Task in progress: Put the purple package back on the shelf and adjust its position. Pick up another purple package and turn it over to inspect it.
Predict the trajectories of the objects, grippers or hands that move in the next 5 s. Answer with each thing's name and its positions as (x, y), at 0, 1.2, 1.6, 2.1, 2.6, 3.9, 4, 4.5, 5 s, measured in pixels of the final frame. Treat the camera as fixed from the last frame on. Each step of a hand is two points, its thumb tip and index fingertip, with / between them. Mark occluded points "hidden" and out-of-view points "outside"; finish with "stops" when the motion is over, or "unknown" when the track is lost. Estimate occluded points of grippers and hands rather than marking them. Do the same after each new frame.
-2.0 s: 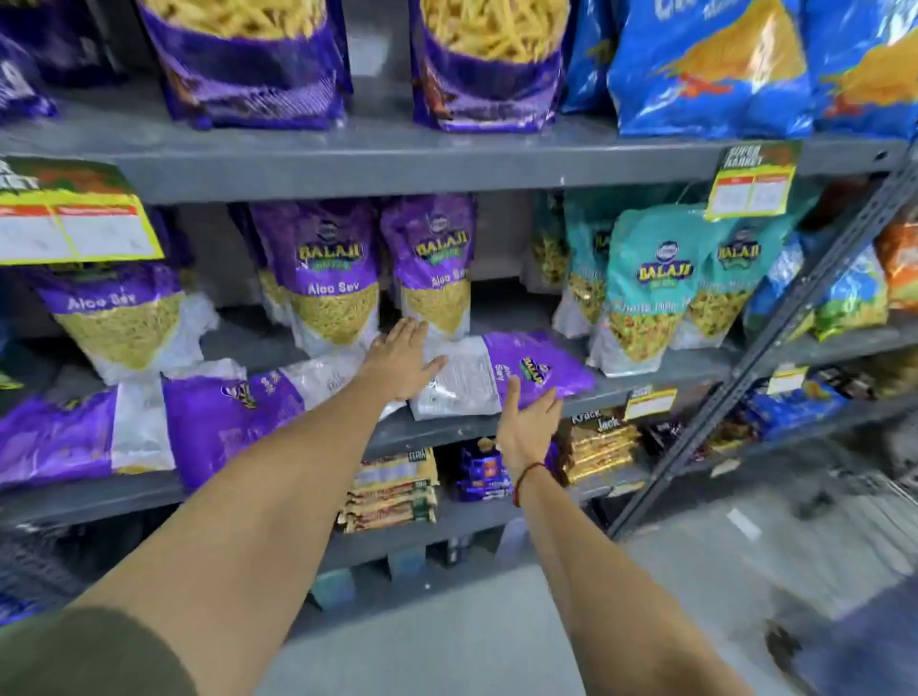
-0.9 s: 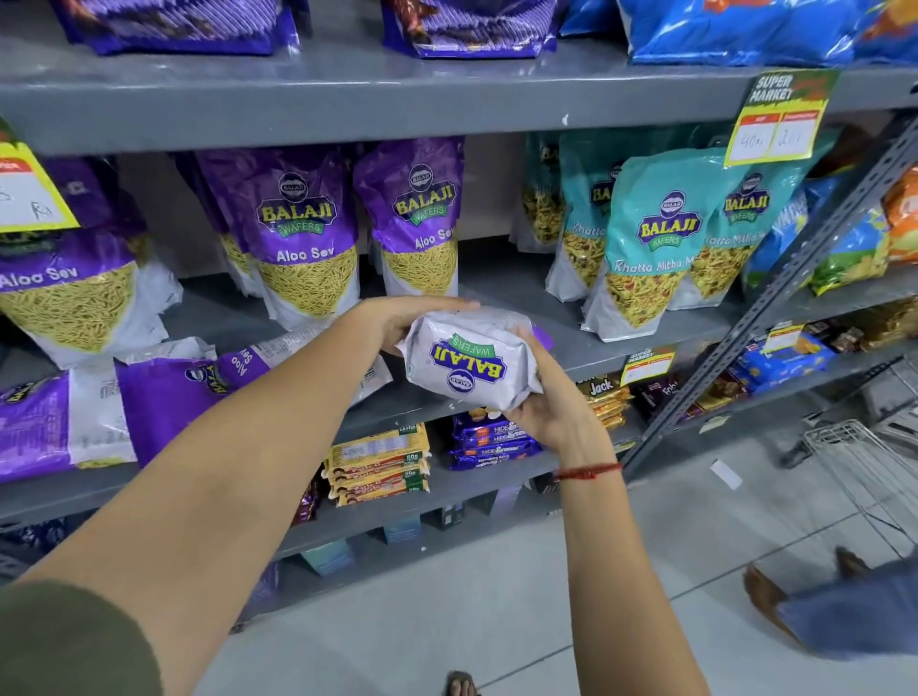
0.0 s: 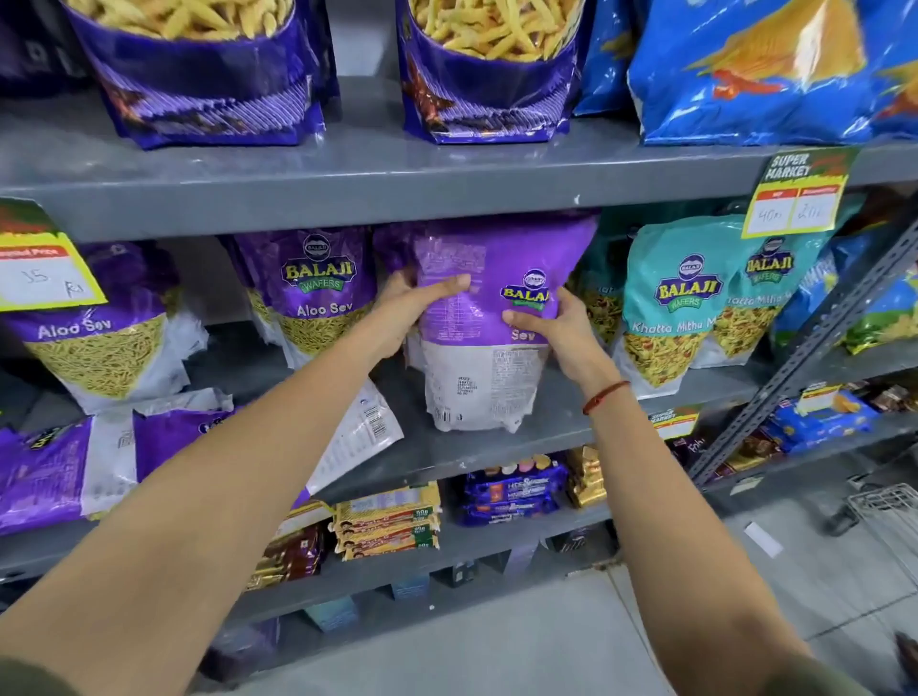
purple Balaji Aloo Sev package: (491, 316) (476, 317) (460, 305) (481, 318) (481, 309) stops
purple Balaji Aloo Sev package: (215, 428) (215, 428) (215, 428) (215, 428) (215, 428) (237, 468) (243, 467) (256, 397) (284, 317)
left hand: (469, 284)/(459, 274) (489, 381)/(464, 358) (446, 375)/(419, 358) (454, 390)/(434, 367) (396, 446)/(403, 462) (297, 474)/(310, 464) (279, 472)/(302, 460) (262, 421)/(252, 419) (260, 316)/(245, 303)
right hand: (498, 321)/(513, 293) (495, 335)/(505, 335) (480, 369)/(505, 330) (489, 385)/(514, 357) (418, 391)/(427, 388) (288, 417)/(295, 436) (281, 429)/(288, 445) (292, 399)/(294, 401) (315, 325)/(322, 301)

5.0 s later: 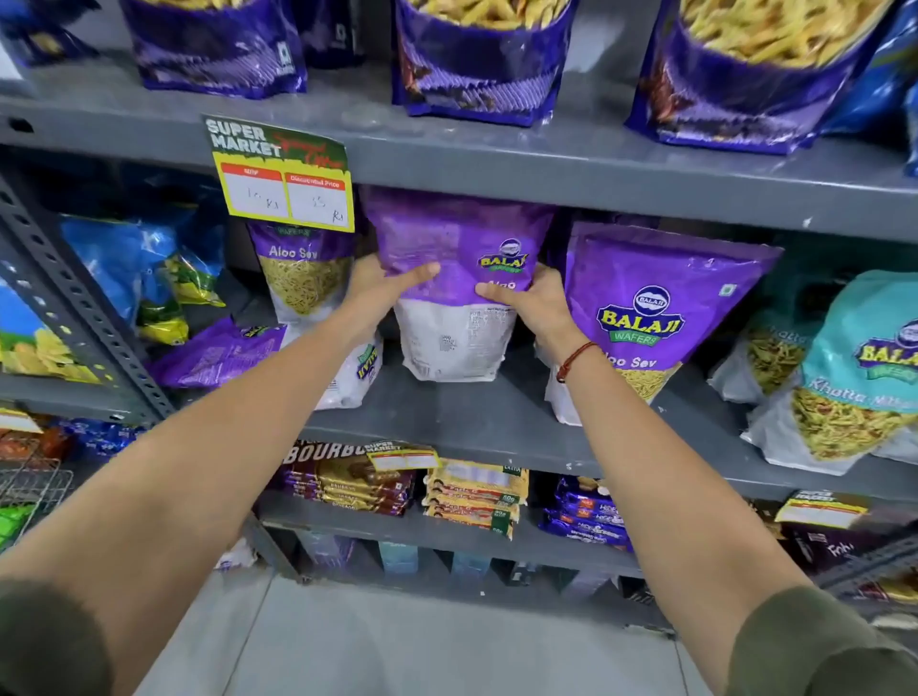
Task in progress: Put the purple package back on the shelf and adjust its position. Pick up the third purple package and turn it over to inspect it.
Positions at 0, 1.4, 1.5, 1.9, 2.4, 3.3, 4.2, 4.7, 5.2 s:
purple Balaji Aloo Sev package: (456, 280) (468, 295) (467, 295) (468, 299) (470, 307) (466, 300) stops
purple Balaji Aloo Sev package: (251, 356) (251, 356) (251, 356) (251, 356) (251, 356) (267, 360) (281, 382) (274, 295) (276, 286)
left hand: (437, 274)/(427, 261) (438, 369)/(423, 334) (444, 368)/(424, 334) (444, 363)/(428, 334) (401, 339)/(389, 322) (302, 334)/(332, 359) (247, 359)/(270, 375) (244, 278)/(248, 274) (208, 220)/(209, 222)
right hand: (476, 294)/(488, 274) (475, 350)/(517, 327) (469, 359)/(517, 328) (464, 369)/(497, 340) (482, 369)/(499, 396) (320, 320)/(341, 346) (282, 375)/(283, 364) (281, 304)/(294, 275) (293, 267)/(322, 243)

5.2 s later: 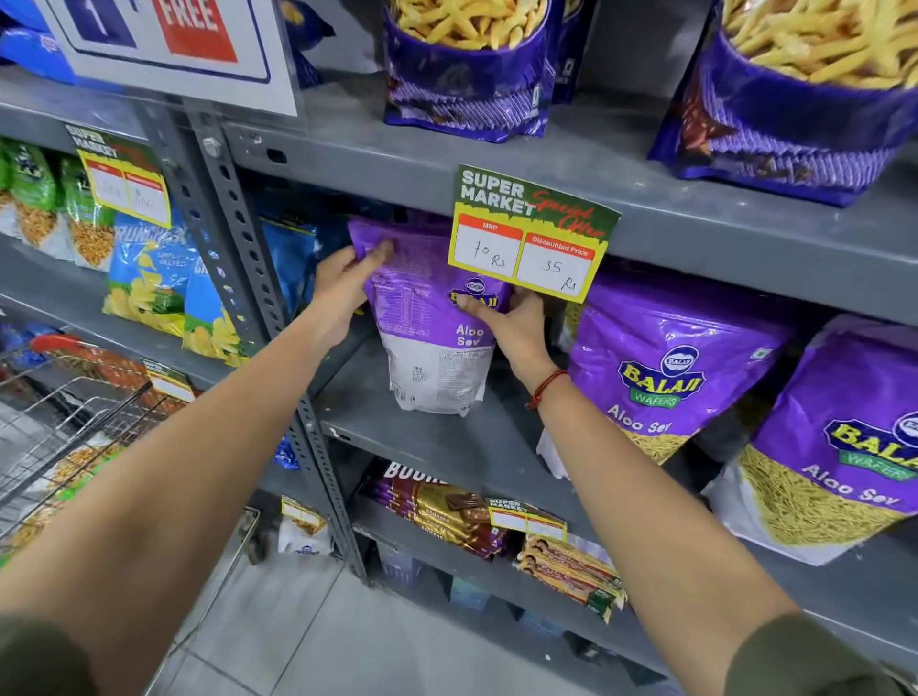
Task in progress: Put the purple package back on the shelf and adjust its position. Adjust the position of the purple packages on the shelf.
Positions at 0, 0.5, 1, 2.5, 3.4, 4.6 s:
purple Balaji Aloo Sev package: (660, 376) (660, 376) (660, 376) (660, 376) (646, 386) (598, 370)
purple Balaji Aloo Sev package: (435, 316) (440, 310) (446, 324) (422, 317) (414, 324) (414, 324)
left hand: (392, 246)/(391, 247) (451, 409)/(424, 381) (441, 395)/(422, 370) (408, 400)/(392, 358) (601, 453)/(572, 404) (785, 504)/(753, 460)
right hand: (459, 301)/(487, 279) (448, 345)/(469, 339) (471, 359)/(487, 360) (431, 394)/(454, 386) (612, 458)/(650, 433) (837, 510)/(847, 494)

